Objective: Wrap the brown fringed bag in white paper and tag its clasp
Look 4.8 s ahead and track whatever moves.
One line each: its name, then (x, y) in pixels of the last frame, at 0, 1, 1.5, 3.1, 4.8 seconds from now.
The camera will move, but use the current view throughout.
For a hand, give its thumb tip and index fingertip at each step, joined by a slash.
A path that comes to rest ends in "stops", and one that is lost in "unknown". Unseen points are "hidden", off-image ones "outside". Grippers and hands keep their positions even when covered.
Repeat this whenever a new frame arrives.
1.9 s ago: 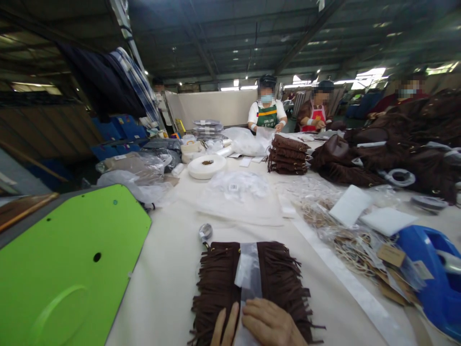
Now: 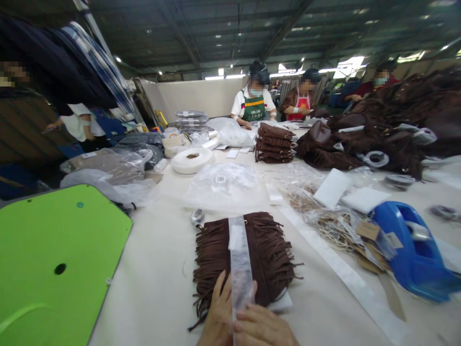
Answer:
left hand: (240, 301)/(251, 287) (225, 326)/(255, 300) (250, 316)/(255, 298) (245, 317)/(253, 305) unknown

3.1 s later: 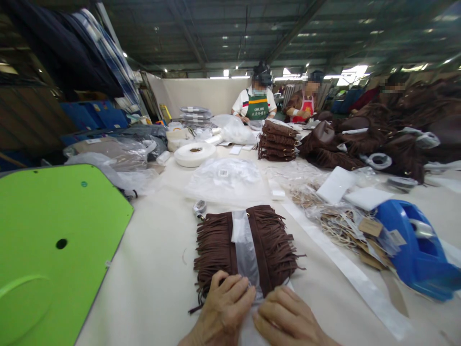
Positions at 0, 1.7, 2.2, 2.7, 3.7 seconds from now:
white paper strip: (246, 258) hidden hidden (246, 246) (237, 242)
piece of clear tape: hidden (453, 254) outside hidden hidden

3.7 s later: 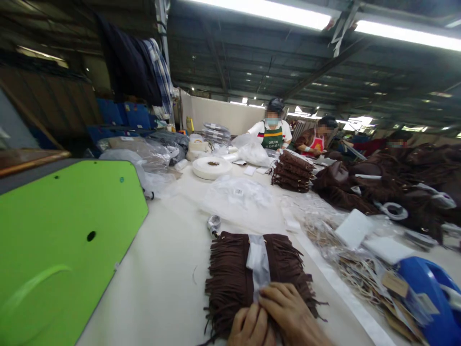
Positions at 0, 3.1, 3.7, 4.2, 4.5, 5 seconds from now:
brown fringed bag: (258, 279) (298, 250) (280, 245) (280, 245) (280, 245) (250, 254)
white paper strip: (259, 269) (256, 251) stops
brown hang tag with string: hidden (401, 280) (319, 270) (305, 267) (292, 281) (249, 235)
left hand: (269, 330)/(274, 320) (304, 240)/(287, 231) unknown
right hand: (271, 308)/(259, 300) (401, 249)/(389, 253) (326, 283)/(302, 261) (306, 277)/(290, 258) (277, 253)/(267, 257) (245, 219)/(242, 225)

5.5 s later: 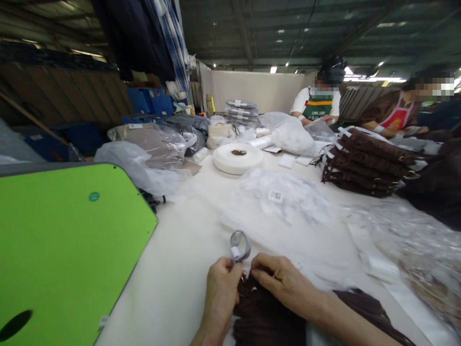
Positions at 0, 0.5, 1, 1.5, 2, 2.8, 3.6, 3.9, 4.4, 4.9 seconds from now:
brown hang tag with string: (310, 321) (304, 314) (299, 309) hidden hidden hidden hidden hidden (298, 299) hidden
left hand: (240, 261)/(241, 272) (240, 262)/(239, 270) (240, 262)/(240, 270) (241, 262)/(239, 270) (235, 259)/(231, 252) (246, 265)/(249, 282) (237, 263)/(233, 261) (237, 262)/(233, 262) (240, 260)/(233, 261) (234, 277)/(237, 278)
right hand: (255, 272)/(253, 281) (257, 275)/(254, 280) (259, 278)/(255, 282) (252, 272)/(250, 282) (248, 260)/(245, 265) (253, 268)/(249, 270) (256, 271)/(254, 277) (257, 273)/(252, 279) (251, 271)/(249, 278) (247, 275)/(244, 280)

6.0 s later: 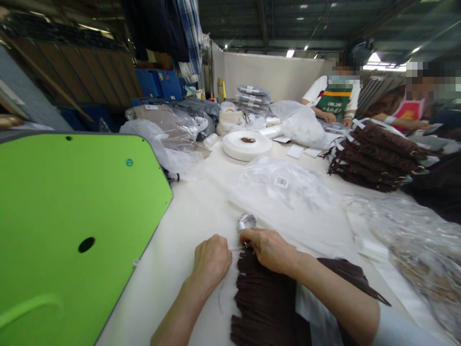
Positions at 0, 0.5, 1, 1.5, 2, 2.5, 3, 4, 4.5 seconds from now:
brown fringed bag: (295, 303) (289, 310) (276, 327) stops
brown hang tag with string: hidden (281, 246) hidden hidden hidden (250, 241) (260, 232) (278, 284) (262, 275)
right hand: (254, 243)/(241, 244) (238, 247)/(237, 252) (236, 246)/(235, 251) (244, 237)/(244, 242) (262, 239)/(249, 235) (258, 245)/(251, 238) (268, 235)/(262, 237) (273, 282)/(268, 274) (254, 284)/(245, 277)

